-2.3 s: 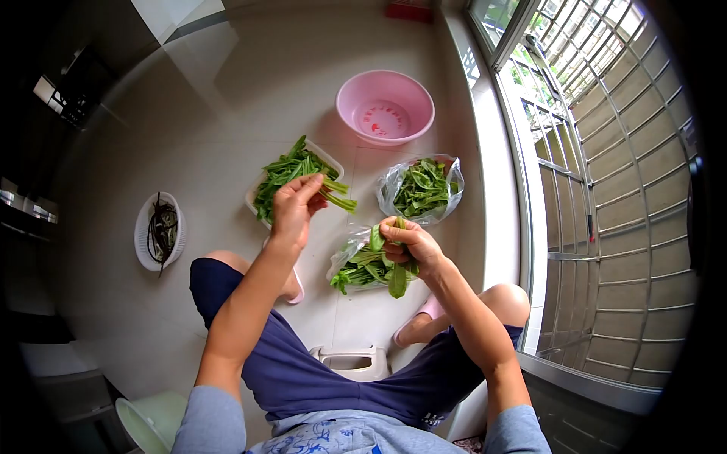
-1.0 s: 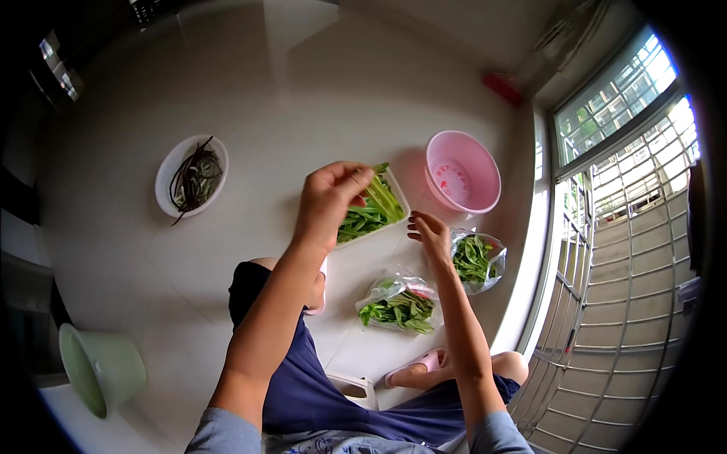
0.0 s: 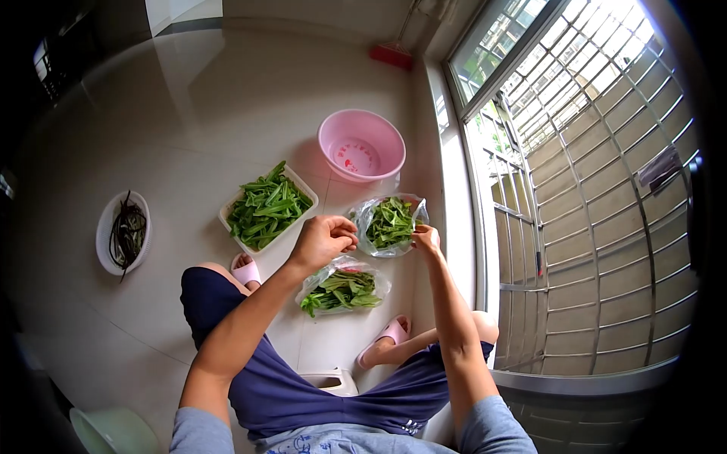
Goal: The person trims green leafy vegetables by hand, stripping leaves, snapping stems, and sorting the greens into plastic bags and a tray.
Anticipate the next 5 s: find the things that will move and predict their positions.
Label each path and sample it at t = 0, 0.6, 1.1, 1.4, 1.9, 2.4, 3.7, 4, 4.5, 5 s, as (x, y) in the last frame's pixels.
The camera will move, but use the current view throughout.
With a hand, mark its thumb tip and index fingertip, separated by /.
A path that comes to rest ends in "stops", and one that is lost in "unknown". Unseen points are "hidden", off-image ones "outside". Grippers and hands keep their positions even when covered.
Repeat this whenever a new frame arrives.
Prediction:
small green leaf: hidden hidden hidden hidden hidden hidden hidden (369, 281) (382, 257) hidden
left hand: (349, 238)/(356, 231) (393, 188)/(417, 197) (395, 199)/(411, 198) (398, 191)/(410, 185) (368, 176)/(366, 161) (395, 205)/(405, 199) (310, 177)/(320, 172) (328, 178)/(339, 173) (331, 181)/(339, 174) (319, 183)/(331, 177)
right hand: (410, 235)/(411, 229) (412, 220)/(408, 204) (397, 227)/(400, 199) (409, 221)/(416, 203) (404, 228)/(401, 216) (400, 227)/(407, 206) (370, 309)/(369, 306) (371, 298)/(368, 296) (385, 272)/(380, 268) (363, 299)/(362, 294)

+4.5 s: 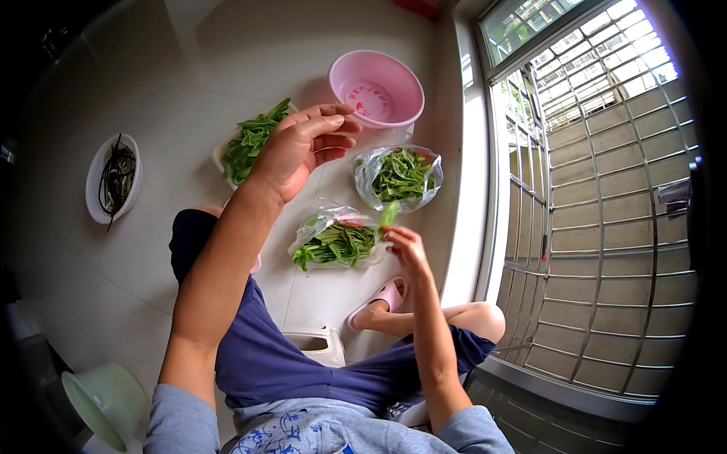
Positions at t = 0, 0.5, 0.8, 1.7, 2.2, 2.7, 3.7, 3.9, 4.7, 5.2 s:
long green leafy sprig: hidden hidden hidden (387, 229) (399, 202) (392, 209) (377, 221) (377, 215) (397, 185) (412, 199)
short green leaf piece: hidden hidden hidden hidden hidden hidden hidden hidden (419, 225) (449, 239)
left hand: (340, 118)/(352, 111) (324, 119)/(340, 113) (310, 118)/(325, 112) (366, 235)/(370, 225) (382, 216)/(381, 207) (375, 206)/(375, 205) (376, 211)/(375, 210) (379, 206)/(375, 204) (394, 188)/(391, 184) (410, 201)/(406, 197)
right hand: (390, 232)/(385, 226) (362, 257)/(361, 251) (354, 261)/(353, 259) (414, 230)/(406, 221) (399, 212)/(393, 212) (397, 216)/(394, 215) (391, 225)/(381, 224) (393, 219)/(383, 221) (430, 221)/(429, 215) (452, 261)/(460, 254)

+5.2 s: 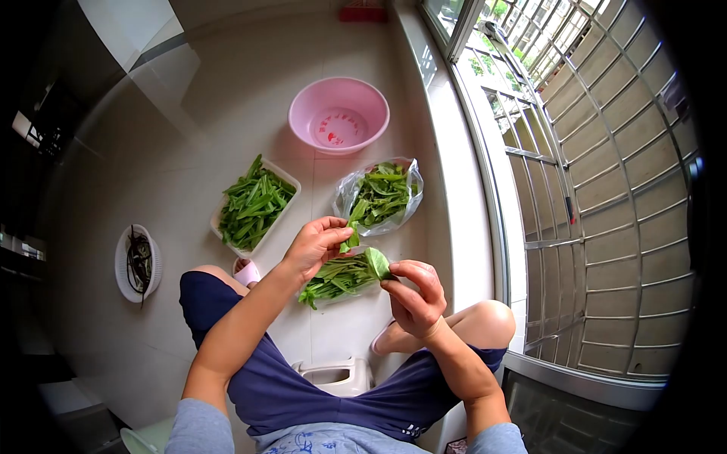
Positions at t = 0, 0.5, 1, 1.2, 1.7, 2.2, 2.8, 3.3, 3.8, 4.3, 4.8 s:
long green leafy sprig: (353, 226) (371, 218) hidden hidden hidden hidden hidden hidden hidden hidden hidden
short green leaf piece: (377, 263) (395, 245) (391, 232) (353, 242) (301, 257) (308, 268) (315, 264) (299, 249) hidden hidden hidden
left hand: (348, 230)/(349, 226) (365, 218)/(367, 216) (306, 179)/(310, 173) (274, 191)/(280, 183) (285, 267)/(284, 260) (294, 268)/(297, 269) (278, 237)/(289, 252) (223, 212)/(232, 214) (127, 204)/(129, 203) (146, 204)/(147, 201) (195, 197)/(204, 191)
right hand: (393, 285)/(390, 278) (414, 254)/(413, 250) (402, 235)/(402, 224) (363, 245)/(358, 232) (318, 258)/(313, 250) (322, 265)/(316, 257) (333, 259)/(327, 260) (321, 258)/(316, 252) (244, 203)/(245, 197) (340, 260)/(336, 256) (369, 281)/(365, 275)

